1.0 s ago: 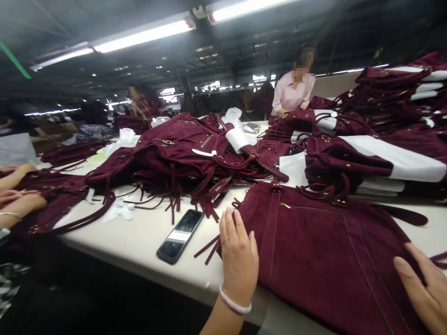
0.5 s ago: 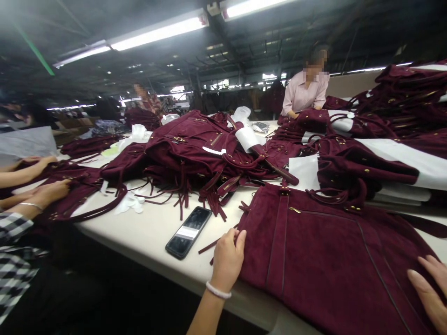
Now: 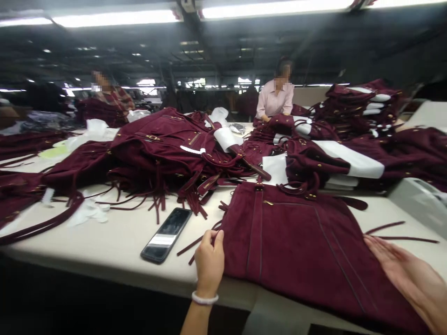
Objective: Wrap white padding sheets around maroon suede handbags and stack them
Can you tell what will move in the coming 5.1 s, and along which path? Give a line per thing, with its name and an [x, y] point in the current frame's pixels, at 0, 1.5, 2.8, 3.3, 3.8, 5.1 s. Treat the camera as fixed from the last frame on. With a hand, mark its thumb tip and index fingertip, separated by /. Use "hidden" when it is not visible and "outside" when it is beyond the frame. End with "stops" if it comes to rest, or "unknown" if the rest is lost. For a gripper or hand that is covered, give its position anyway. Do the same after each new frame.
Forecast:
maroon suede handbag: [297, 244] [282, 243] [290, 242] [290, 244] [303, 245] [303, 245]
left hand: [219, 230]/[220, 239] [218, 240]/[222, 239] [208, 241]/[212, 241] unknown
right hand: [382, 238]/[373, 237] [226, 187]/[233, 198] [231, 182]/[229, 187] [219, 195]/[218, 186] unknown

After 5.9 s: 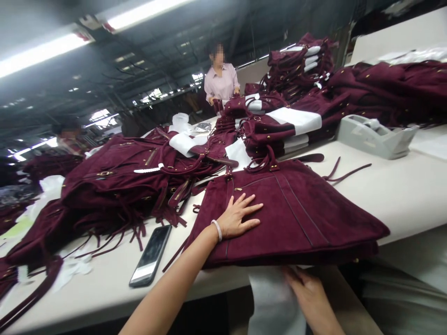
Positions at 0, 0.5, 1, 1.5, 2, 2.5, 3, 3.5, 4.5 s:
white padding sheet: [274, 298] [285, 283] [237, 155] [237, 156] [246, 139] [248, 143] [247, 146] [244, 144] hidden

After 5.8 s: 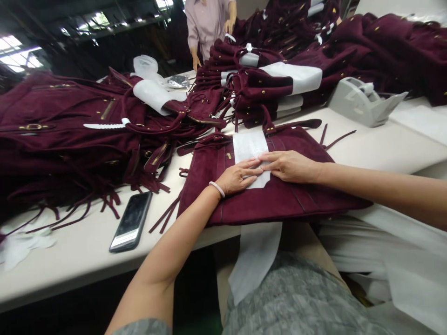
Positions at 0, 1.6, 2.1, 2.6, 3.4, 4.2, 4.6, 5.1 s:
white padding sheet: [251, 158] [252, 234] [258, 183] [256, 181] [257, 186] stops
right hand: [269, 169]/[258, 170] [266, 245]/[251, 246] [252, 177]/[260, 182] [251, 165]/[265, 172] [258, 157]/[262, 159] [266, 150]/[266, 151] [265, 149]/[271, 162] [258, 125]/[263, 135]

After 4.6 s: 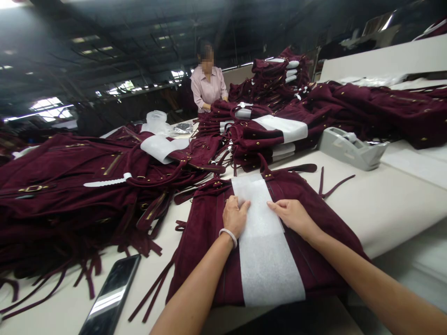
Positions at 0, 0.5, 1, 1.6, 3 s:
left hand: [247, 203]/[243, 206] [251, 202]/[250, 205] [250, 197]/[248, 202] [254, 201]/[251, 203] [254, 213]/[257, 196]
right hand: [268, 202]/[276, 215] [258, 177]/[263, 187] [256, 191]/[259, 203] [270, 219]/[269, 207] [267, 227]/[261, 212]

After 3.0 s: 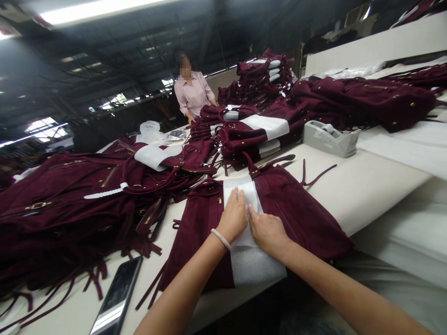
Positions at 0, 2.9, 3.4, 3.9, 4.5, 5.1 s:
piece of clear tape: hidden [358, 133] [364, 136] [361, 145] [287, 193] [253, 227]
right hand: [254, 219]/[249, 207] [357, 133]/[361, 135] [363, 136]/[368, 138] [364, 145]/[366, 149] [295, 200]/[295, 198] [252, 229]/[258, 230]

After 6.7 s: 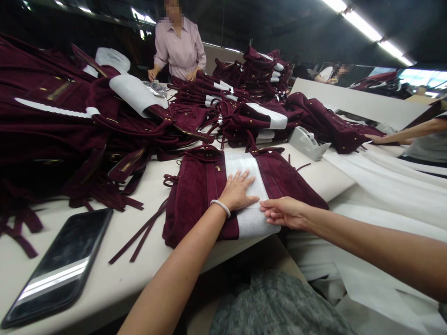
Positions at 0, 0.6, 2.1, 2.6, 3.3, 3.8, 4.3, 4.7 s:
piece of clear tape: hidden hidden hidden [332, 138] [328, 153] [262, 194] [246, 192] [247, 193]
right hand: [260, 204]/[261, 208] [257, 210]/[269, 215] [317, 138]/[319, 140] [334, 136]/[336, 140] [333, 151]/[332, 154] [263, 191]/[262, 196] [246, 196]/[249, 197] [245, 202]/[251, 196]

